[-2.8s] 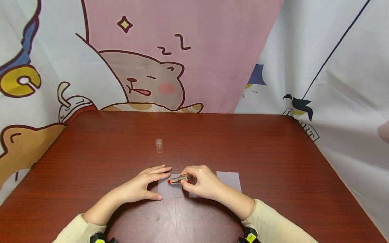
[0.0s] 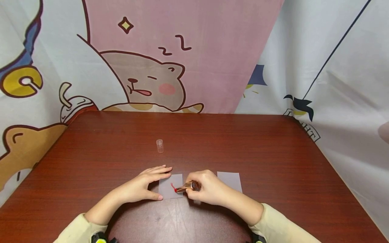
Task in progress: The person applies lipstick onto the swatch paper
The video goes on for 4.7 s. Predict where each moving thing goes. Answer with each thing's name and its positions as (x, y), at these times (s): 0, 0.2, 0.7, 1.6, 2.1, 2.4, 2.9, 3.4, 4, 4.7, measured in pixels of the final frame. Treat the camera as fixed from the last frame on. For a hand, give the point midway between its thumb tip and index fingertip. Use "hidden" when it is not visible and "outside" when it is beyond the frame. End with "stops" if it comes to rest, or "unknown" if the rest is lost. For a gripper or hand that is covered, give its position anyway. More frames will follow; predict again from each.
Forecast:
red lipstick in gold tube: (188, 187) (188, 184) (190, 182) (205, 178) (212, 177) (216, 177) (217, 180) (214, 179) (210, 178) (209, 179)
left hand: (171, 187) (171, 187) (171, 188) (178, 185) (189, 183) (195, 184) (200, 184) stops
right hand: (192, 190) (193, 189) (196, 185) (213, 182) (219, 181) (223, 181) (225, 182) (221, 182) (217, 181) (216, 183)

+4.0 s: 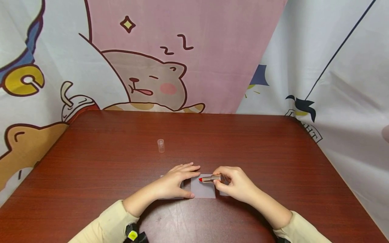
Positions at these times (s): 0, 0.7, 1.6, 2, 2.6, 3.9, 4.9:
red lipstick in gold tube: (211, 178) (211, 180) (211, 181) (215, 183) (220, 187) (221, 183) (230, 175)
right hand: (218, 182) (217, 183) (218, 185) (221, 188) (226, 191) (227, 186) (237, 178)

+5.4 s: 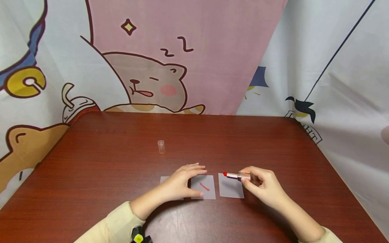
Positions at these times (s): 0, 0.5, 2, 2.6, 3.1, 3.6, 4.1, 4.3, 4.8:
red lipstick in gold tube: (239, 175) (243, 177) (242, 180) (242, 180) (239, 181) (239, 181) (241, 182) (243, 183) (248, 186)
left hand: (209, 184) (217, 184) (229, 185) unknown
right hand: (245, 179) (250, 180) (249, 182) (248, 183) (244, 183) (243, 184) (246, 185) (248, 186) (252, 189)

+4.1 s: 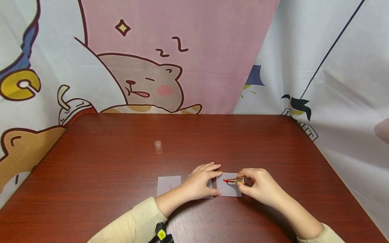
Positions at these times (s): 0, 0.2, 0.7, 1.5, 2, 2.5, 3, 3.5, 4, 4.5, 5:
red lipstick in gold tube: (238, 180) (240, 182) (245, 185) (246, 181) (247, 176) (246, 171) (241, 163) (238, 157) (233, 151) (226, 147) (217, 145)
right hand: (243, 183) (245, 185) (249, 188) (251, 184) (253, 179) (253, 174) (248, 167) (245, 160) (240, 155) (233, 151) (224, 148)

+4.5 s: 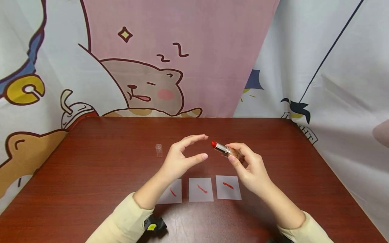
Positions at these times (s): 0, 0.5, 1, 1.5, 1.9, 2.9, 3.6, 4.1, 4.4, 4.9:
red lipstick in gold tube: (226, 150) (216, 147) (210, 147) (207, 149) (207, 151) stops
right hand: (232, 153) (223, 151) (217, 151) (215, 154) (215, 156) stops

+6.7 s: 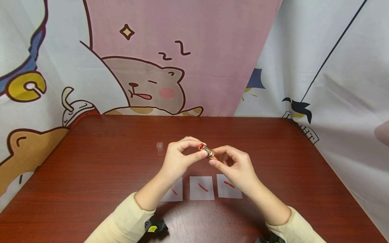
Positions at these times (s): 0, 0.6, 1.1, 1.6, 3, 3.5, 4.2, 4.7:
left hand: (210, 151) (211, 152) (211, 152) (211, 152) (201, 142) (181, 128) (168, 128) (167, 134)

